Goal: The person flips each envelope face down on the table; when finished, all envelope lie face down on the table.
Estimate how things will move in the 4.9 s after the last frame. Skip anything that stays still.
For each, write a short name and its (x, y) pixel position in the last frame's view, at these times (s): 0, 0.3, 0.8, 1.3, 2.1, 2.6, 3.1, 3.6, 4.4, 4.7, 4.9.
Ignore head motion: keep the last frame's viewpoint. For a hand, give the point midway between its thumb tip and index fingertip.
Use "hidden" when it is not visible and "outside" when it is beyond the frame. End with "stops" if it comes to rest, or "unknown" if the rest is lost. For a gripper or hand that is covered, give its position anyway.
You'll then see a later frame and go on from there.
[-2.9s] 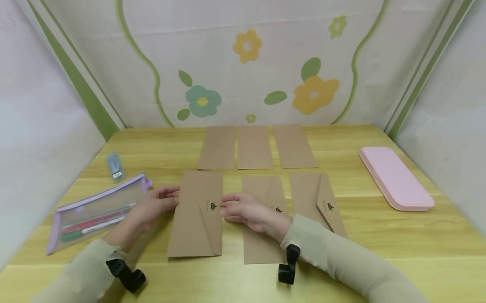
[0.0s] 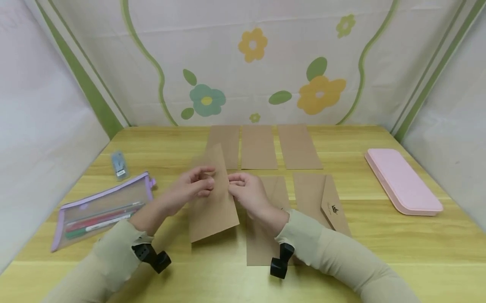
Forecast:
brown paper envelope: (212, 195) (209, 188) (211, 194) (210, 210) (210, 214) stops
left hand: (214, 177) (182, 171) (186, 187) (188, 197) (192, 205) (191, 194) (217, 184) (239, 194) (248, 196) stops
right hand: (226, 185) (230, 185) (232, 190) (232, 201) (231, 205) (232, 200) (252, 187) (277, 194) (286, 200) stops

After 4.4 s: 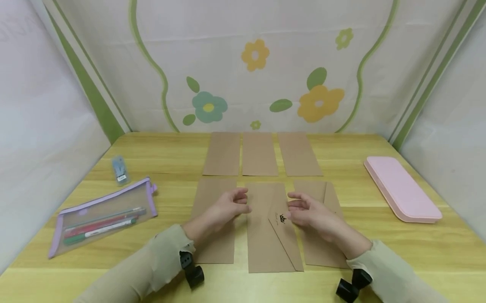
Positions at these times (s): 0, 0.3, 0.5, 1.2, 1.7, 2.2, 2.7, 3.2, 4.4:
brown paper envelope: (271, 226) (271, 226) (271, 226) (269, 225) (262, 222) (253, 220) (249, 220) (258, 215) (262, 212)
left hand: (250, 201) (250, 201) (249, 201) (247, 199) (239, 199) (232, 196) (232, 189) (248, 179) (259, 175)
right hand: (288, 205) (289, 203) (289, 203) (286, 202) (279, 202) (269, 205) (263, 205) (264, 204) (264, 196)

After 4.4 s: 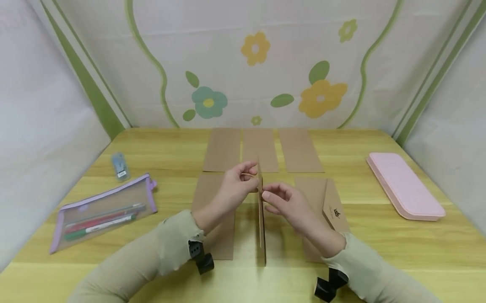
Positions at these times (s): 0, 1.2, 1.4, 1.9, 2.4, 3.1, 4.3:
brown paper envelope: (261, 210) (269, 210) (273, 209) (270, 195) (269, 191) (264, 209) (264, 216)
left hand: (258, 172) (263, 185) (263, 189) (245, 185) (242, 181) (242, 196) (245, 203)
right hand: (263, 194) (270, 200) (275, 200) (288, 188) (292, 184) (284, 196) (283, 203)

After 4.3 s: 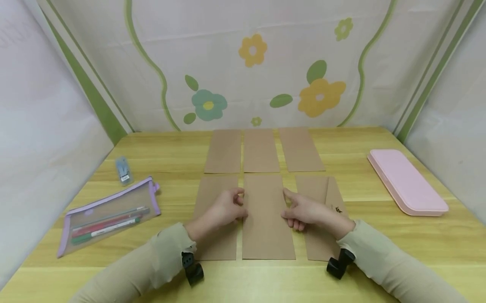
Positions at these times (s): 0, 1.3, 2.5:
left hand: (246, 203) (296, 203) (301, 194)
right hand: (284, 202) (333, 196) (338, 198)

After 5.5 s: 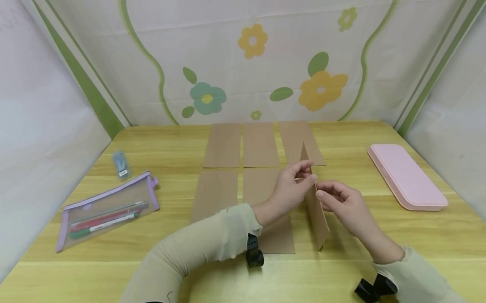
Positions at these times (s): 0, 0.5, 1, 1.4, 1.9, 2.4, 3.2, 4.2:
brown paper envelope: (315, 198) (319, 198) (321, 197) (321, 193) (323, 181) (324, 177) (321, 201) (321, 208)
left hand: (318, 170) (318, 174) (320, 182) (317, 187) (299, 181) (296, 179) (299, 193) (301, 200)
right hand: (319, 190) (324, 191) (331, 192) (340, 190) (352, 180) (352, 178) (343, 197) (340, 204)

